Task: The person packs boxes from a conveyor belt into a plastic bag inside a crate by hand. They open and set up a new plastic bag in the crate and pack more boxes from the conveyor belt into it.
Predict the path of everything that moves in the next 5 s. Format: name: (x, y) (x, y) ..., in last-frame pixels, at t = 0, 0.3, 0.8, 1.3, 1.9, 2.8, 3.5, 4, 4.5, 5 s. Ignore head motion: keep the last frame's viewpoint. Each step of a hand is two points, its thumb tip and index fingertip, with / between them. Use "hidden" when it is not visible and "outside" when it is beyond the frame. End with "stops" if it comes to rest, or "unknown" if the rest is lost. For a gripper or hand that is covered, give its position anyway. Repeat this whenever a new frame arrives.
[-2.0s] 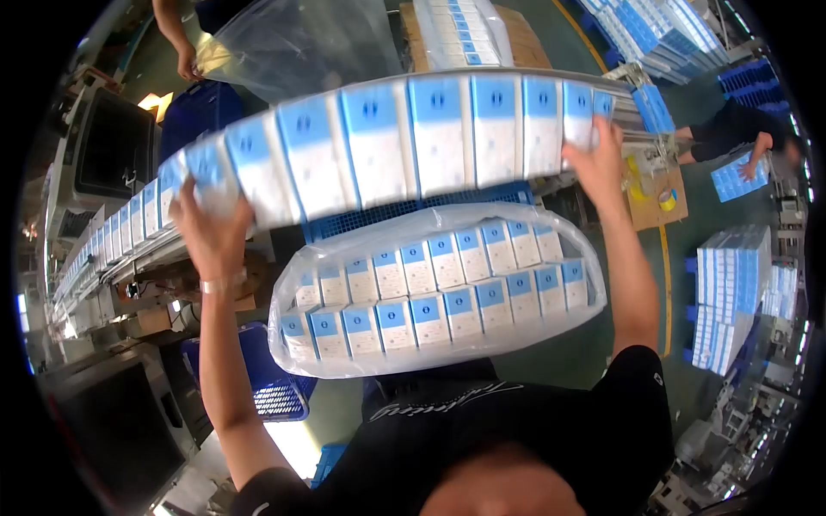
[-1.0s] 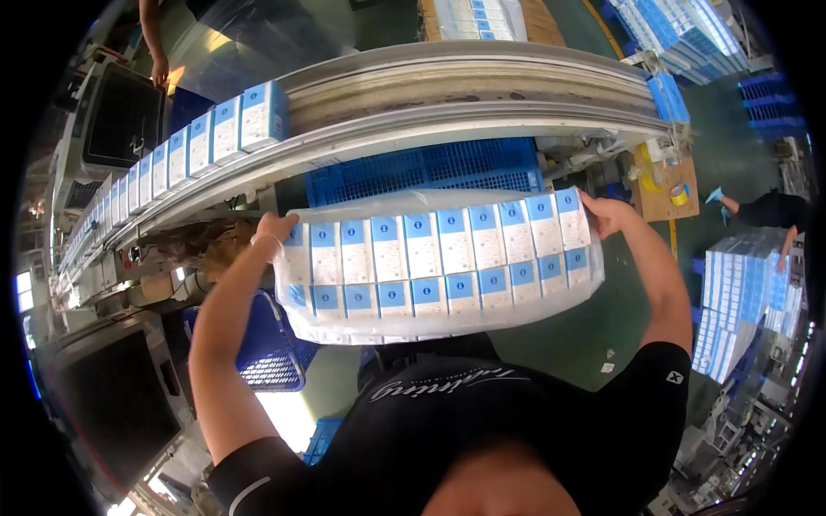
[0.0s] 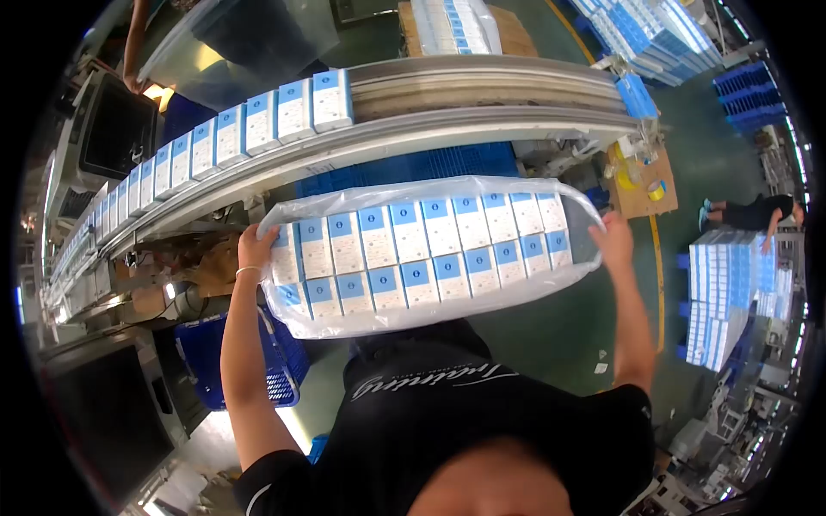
row of blue-and-white boxes: (192, 154) (192, 154) (192, 154) (245, 125) (293, 104) (370, 86) (426, 290) (423, 296) (423, 290) (409, 299)
clear plastic bag: (426, 257) (417, 248) (409, 254) (411, 266) stops
left hand: (280, 227)/(270, 227) (269, 227)/(267, 227) (257, 319)/(244, 313) (221, 156)/(206, 137) (190, 154)/(169, 166) (275, 124)/(247, 108) (313, 314)/(279, 282) (266, 306)/(252, 295) (315, 279)/(317, 258) (303, 272)/(313, 259)
right hand: (588, 227)/(601, 215) (297, 274)/(284, 245) (482, 326)/(464, 302) (395, 90)/(433, 66) (451, 83)/(458, 70) (478, 84)/(497, 69) (545, 274)/(564, 247) (577, 252)/(585, 239) (494, 258)/(478, 223) (417, 285)/(397, 252)

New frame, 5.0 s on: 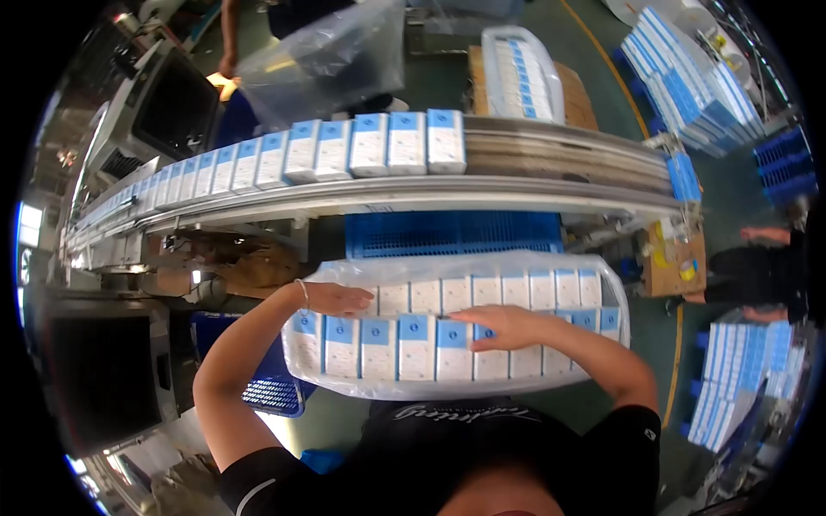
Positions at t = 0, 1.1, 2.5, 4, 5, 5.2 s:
row of blue-and-white boxes: (287, 155) (328, 148) (454, 141) (458, 299) (453, 288) (453, 288)
clear plastic bag: (456, 324) (456, 324) (456, 324) (452, 327) (448, 304) (443, 308)
left hand: (367, 308)/(375, 296) (239, 157)/(214, 163) (362, 154)/(336, 126) (302, 243)/(319, 272) (196, 267)/(207, 273) (240, 335)/(245, 331)
right hand: (477, 342)/(462, 308) (485, 147)/(521, 124) (567, 159)/(577, 149) (607, 258)/(613, 256) (299, 301)/(308, 264) (392, 337)/(395, 303)

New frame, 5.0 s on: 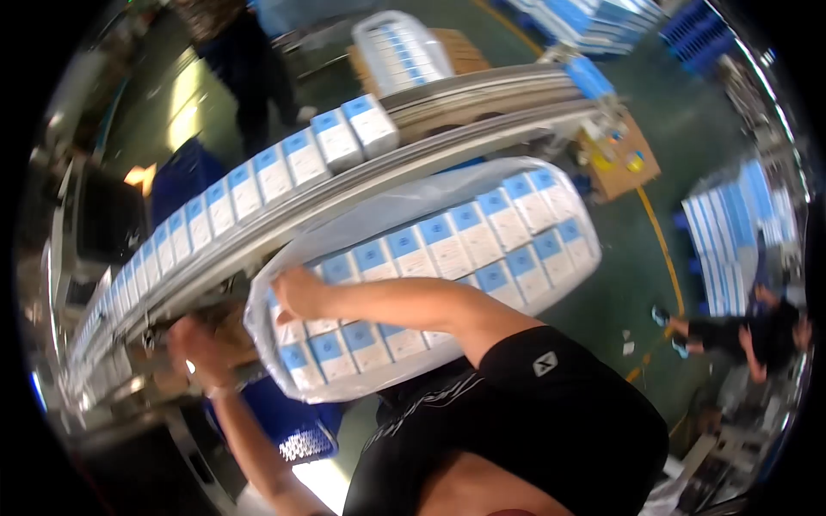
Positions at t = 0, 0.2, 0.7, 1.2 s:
left hand: (187, 326)/(199, 328) (250, 374)/(252, 370) (222, 363)/(215, 359) (210, 205)/(185, 208)
right hand: (288, 321)/(283, 285) (380, 309)/(370, 277) (566, 200)/(570, 172) (411, 108)/(435, 93)

